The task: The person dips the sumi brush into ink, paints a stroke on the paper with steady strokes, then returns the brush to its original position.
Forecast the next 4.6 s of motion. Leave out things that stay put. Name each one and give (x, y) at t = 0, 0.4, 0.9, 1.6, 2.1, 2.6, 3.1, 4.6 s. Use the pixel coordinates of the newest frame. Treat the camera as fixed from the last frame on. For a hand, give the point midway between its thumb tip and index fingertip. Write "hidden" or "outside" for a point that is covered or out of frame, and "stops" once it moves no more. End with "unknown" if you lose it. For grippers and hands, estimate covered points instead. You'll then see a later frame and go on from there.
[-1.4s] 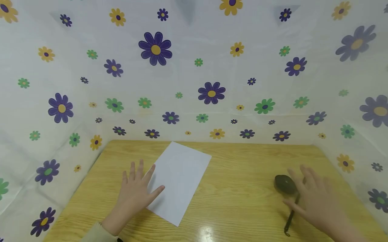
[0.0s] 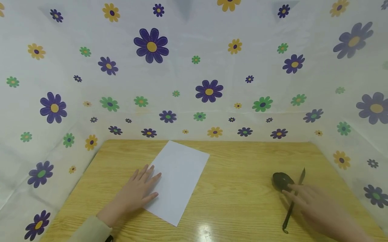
white sheet of paper: (176, 181) (176, 181) (176, 181) (179, 184) (182, 185) (187, 184) (193, 182) (209, 180)
dark sumi brush: (294, 199) (294, 199) (294, 199) (294, 198) (294, 195) (300, 187) (302, 184) (320, 175)
left hand: (162, 181) (161, 183) (160, 187) (166, 191) (168, 192) (175, 195) (186, 195) (202, 194)
right hand: (288, 199) (285, 199) (284, 203) (285, 201) (288, 200) (297, 193) (298, 183) (312, 170)

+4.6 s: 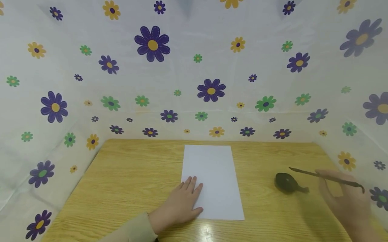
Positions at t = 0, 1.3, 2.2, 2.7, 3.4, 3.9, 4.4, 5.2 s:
dark sumi brush: (325, 177) (326, 179) (327, 179) (330, 178) (330, 178) (341, 177) stops
right hand: (316, 172) (317, 175) (321, 177) (323, 174) (323, 175) (337, 173) (335, 177) (333, 175)

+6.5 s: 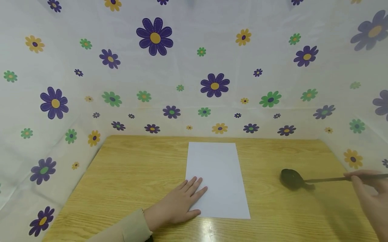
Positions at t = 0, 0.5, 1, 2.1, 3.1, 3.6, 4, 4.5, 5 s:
dark sumi brush: (349, 178) (352, 175) (354, 172) (305, 149) (262, 147) (250, 150) (242, 152) (235, 153) (233, 154)

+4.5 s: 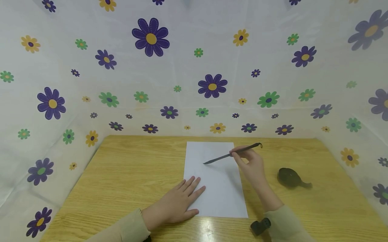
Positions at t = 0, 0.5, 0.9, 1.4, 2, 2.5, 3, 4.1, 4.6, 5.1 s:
dark sumi brush: (233, 153) (230, 155) (231, 155) (238, 157) (251, 157) (256, 157) (258, 156) (286, 150) (305, 153) (321, 157)
right hand: (232, 151) (230, 153) (231, 153) (238, 155) (249, 155) (253, 155) (256, 154) (282, 147) (299, 150) (312, 155)

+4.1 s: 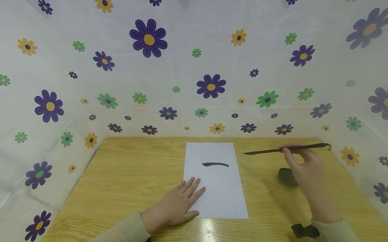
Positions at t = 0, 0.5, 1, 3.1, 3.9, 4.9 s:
dark sumi brush: (286, 149) (305, 152) (321, 156) (337, 172) (319, 185) (302, 191)
right hand: (281, 146) (299, 149) (312, 153) (330, 168) (313, 185) (298, 194)

